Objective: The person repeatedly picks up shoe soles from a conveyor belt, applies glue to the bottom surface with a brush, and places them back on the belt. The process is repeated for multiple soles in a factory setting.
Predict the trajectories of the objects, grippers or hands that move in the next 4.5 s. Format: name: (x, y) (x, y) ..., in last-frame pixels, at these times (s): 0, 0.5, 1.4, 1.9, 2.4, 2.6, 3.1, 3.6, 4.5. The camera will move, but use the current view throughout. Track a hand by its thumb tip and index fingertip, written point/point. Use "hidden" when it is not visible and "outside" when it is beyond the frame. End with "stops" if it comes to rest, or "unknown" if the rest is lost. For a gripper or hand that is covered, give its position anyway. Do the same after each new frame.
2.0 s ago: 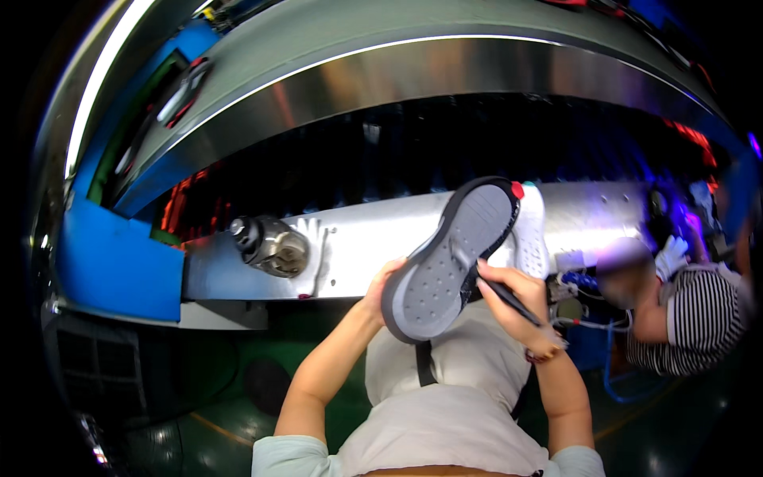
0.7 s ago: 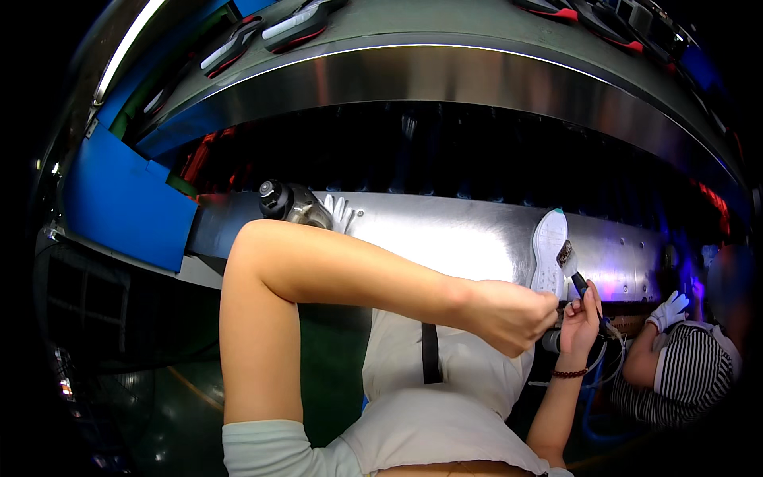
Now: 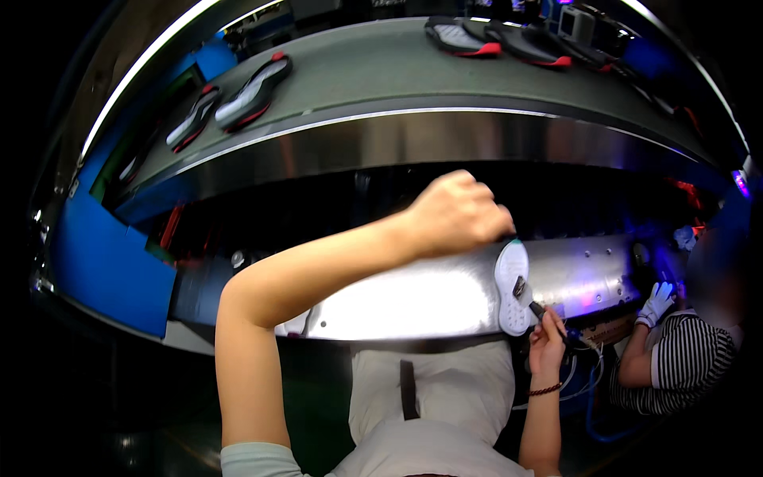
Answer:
black and grey shoe sole with red tip: (460, 38) (455, 30) (460, 91) (417, 237) (430, 305) (451, 316) (454, 314) (445, 316) (409, 282)
black glue brush with tube: (539, 311) (540, 323) (544, 317) (553, 319) (502, 311) (490, 285) (466, 286) (485, 290) (499, 335)
left hand: (499, 226)/(495, 225) (482, 46)/(473, 24) (408, 114)/(392, 107) (384, 322)/(393, 280) (367, 275)/(423, 271) (383, 278)/(442, 273) (400, 283)/(443, 275) (374, 283)/(426, 263) (333, 268)/(385, 235)
right hand: (547, 315)/(547, 306) (546, 324)/(546, 318) (551, 321)/(550, 315) (559, 324)/(558, 315) (505, 315)/(502, 301) (490, 287)/(488, 275) (461, 292)/(460, 276) (482, 298)/(480, 284) (492, 348)/(487, 337)

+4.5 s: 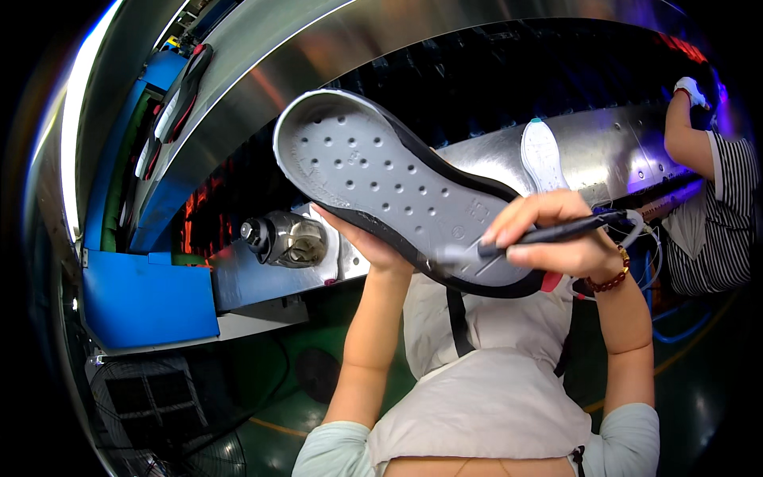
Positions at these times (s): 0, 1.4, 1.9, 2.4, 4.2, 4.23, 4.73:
black and grey shoe sole with red tip: (405, 197) (390, 157) (436, 123) (439, 125) (488, 205) (484, 203) (488, 210)
black glue brush with tube: (519, 241) (552, 234) (510, 272) (511, 238) (589, 242) (593, 243) (543, 171)
left hand: (315, 210)/(367, 153) (264, 156)/(321, 95) (354, 212)/(399, 163) (348, 193)/(401, 148) (394, 206)/(437, 200) (397, 207)/(432, 197) (439, 186)/(491, 190)
right hand: (514, 260)/(503, 246) (565, 243)/(557, 228) (511, 286)/(503, 271) (520, 255)/(509, 239) (583, 260)/(572, 250) (588, 263)/(577, 250) (541, 179)/(535, 166)

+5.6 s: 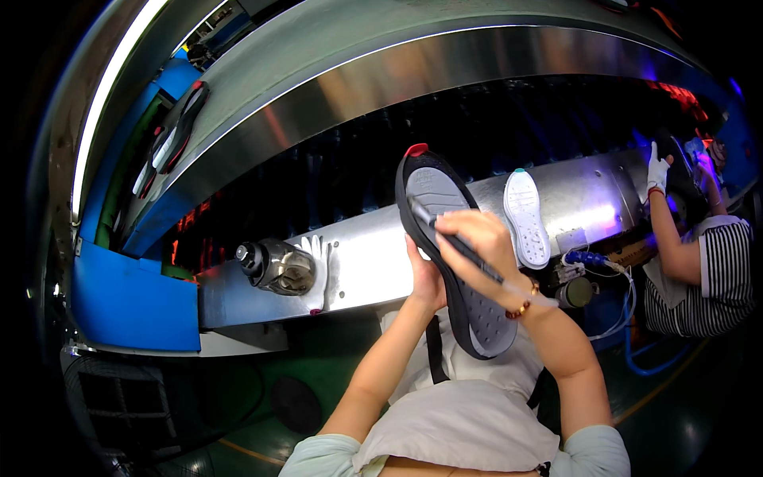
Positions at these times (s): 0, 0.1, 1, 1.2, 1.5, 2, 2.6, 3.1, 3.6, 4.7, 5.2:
black and grey shoe sole with red tip: (454, 253) (444, 249) (433, 245) (420, 233) (394, 223) (388, 229) (376, 229) (372, 209) (452, 197) (478, 273) (467, 263)
black glue brush with tube: (455, 243) (455, 269) (494, 277) (488, 266) (495, 263) (499, 299) (520, 316) (511, 282) (513, 299) (541, 301) (549, 265)
left hand: (402, 237)/(457, 227) (393, 236)/(448, 224) (365, 243)/(423, 216) (348, 241)/(402, 201) (328, 241)/(389, 186) (326, 242)/(388, 174) (304, 248)/(372, 167) (301, 226)/(364, 166) (384, 246)/(427, 217) (455, 255)/(467, 268) (405, 267)/(422, 271)
right hand: (450, 243)/(448, 230) (448, 267)/(446, 257) (490, 287)/(480, 271) (492, 280)/(482, 265) (495, 276)/(486, 260) (496, 305)/(486, 290) (512, 330)/(503, 318) (520, 293)/(510, 278) (508, 319)/(496, 305) (542, 311)/(528, 310) (557, 285)/(545, 274)

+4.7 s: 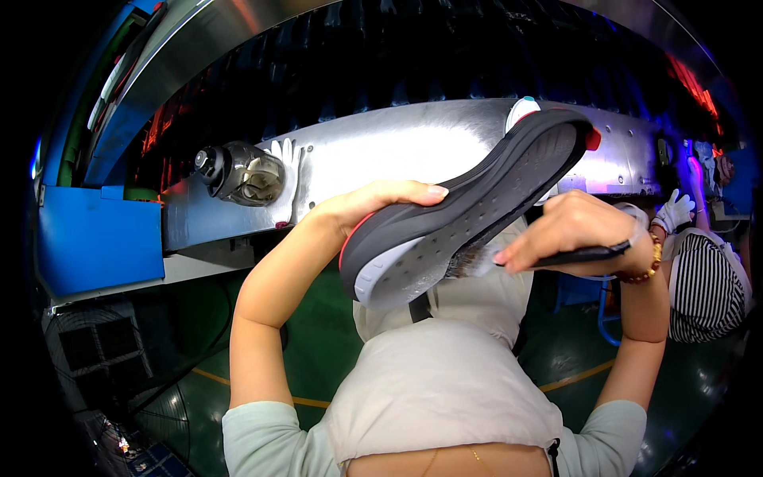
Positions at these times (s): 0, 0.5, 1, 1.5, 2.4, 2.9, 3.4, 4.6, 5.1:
black and grey shoe sole with red tip: (467, 209) (457, 192) (440, 183) (444, 174) (408, 158) (417, 147) (409, 148) (297, 44) outside
black glue brush with tube: (536, 259) (551, 219) (556, 207) (509, 154) (566, 138) (570, 151) (561, 155) (562, 159) (564, 175)
left hand: (444, 184)/(454, 199) (380, 188)/(400, 194) (370, 185)/(398, 186) (398, 169)/(424, 167) (389, 149)/(426, 149) (376, 144)/(435, 144) (372, 151)/(423, 150) (211, 147)/(286, 98) outside
right hand: (536, 271)/(521, 266) (555, 243)/(545, 229) (554, 236)/(538, 209) (504, 156)/(505, 140) (573, 142)/(569, 131) (582, 157)/(575, 147) (575, 160)/(566, 151) (580, 166)/(571, 156) (581, 181)/(574, 172)

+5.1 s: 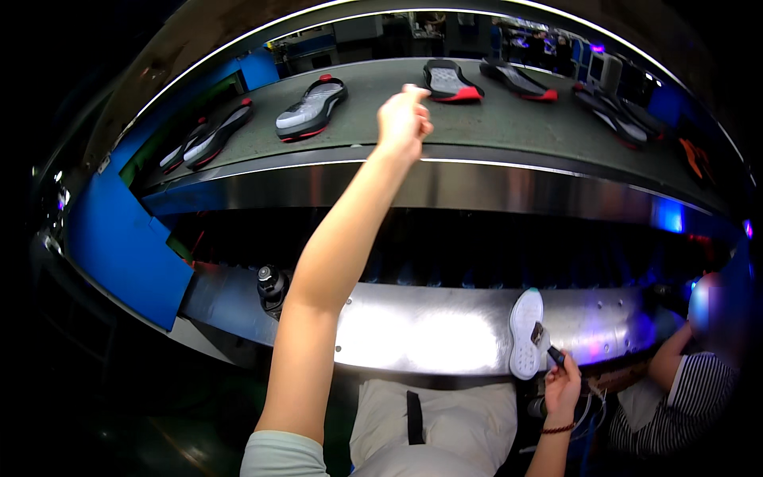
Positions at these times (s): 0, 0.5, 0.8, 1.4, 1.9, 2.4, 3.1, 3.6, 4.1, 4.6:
black and grey shoe sole with red tip: (451, 81) (451, 79) (497, 108) (441, 284) (459, 360) (480, 353) (474, 358) (464, 339) (459, 323) (458, 315)
black glue brush with tube: (556, 354) (554, 366) (554, 365) (568, 345) (504, 337) (498, 316) (499, 369) (512, 361) (512, 398) (516, 394)
left hand: (412, 87)/(423, 98) (466, 112)/(456, 94) (503, 114)/(487, 110) (389, 344)/(417, 315) (413, 309)/(467, 313) (425, 315)/(473, 315) (409, 319)/(464, 307) (388, 308)/(447, 285) (374, 293)/(443, 262) (370, 280)/(433, 256)
right hand: (570, 358)/(565, 351) (566, 367)/(560, 361) (565, 368)/(561, 360) (571, 353)/(574, 339) (506, 340)/(504, 329) (490, 320)/(489, 310) (493, 373)/(489, 360) (505, 374)/(501, 365) (509, 403)/(505, 392) (516, 405)/(512, 392)

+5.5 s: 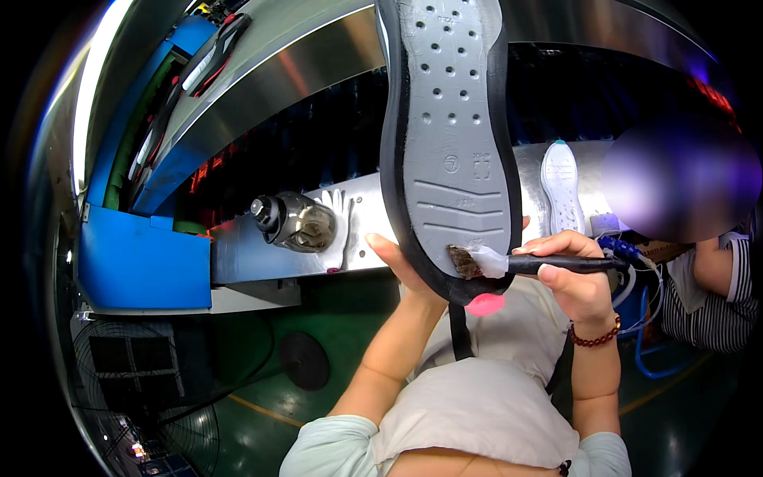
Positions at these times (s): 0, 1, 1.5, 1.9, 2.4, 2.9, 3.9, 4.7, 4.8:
black and grey shoe sole with red tip: (451, 143) (465, 152) (459, 154) (473, 195) (495, 243) (498, 243) (490, 217) (488, 229) (491, 226)
black glue brush with tube: (531, 264) (520, 270) (521, 297) (521, 260) (568, 292) (578, 273) (507, 200) (537, 213) (532, 223)
left hand: (367, 225)/(431, 168) (379, 211)/(432, 166) (368, 197)/(421, 158) (419, 174)/(465, 167) (451, 209)/(479, 218) (410, 216)/(446, 217) (441, 193)/(500, 198) (425, 204)/(512, 207) (427, 203)/(502, 197)
right hand: (544, 274)/(537, 252) (522, 287)/(519, 271) (523, 302)/(514, 286) (528, 289)/(521, 272) (553, 298)/(540, 292) (567, 288)/(556, 277) (497, 199)/(496, 185) (531, 229)/(522, 209) (532, 234)/(522, 215)

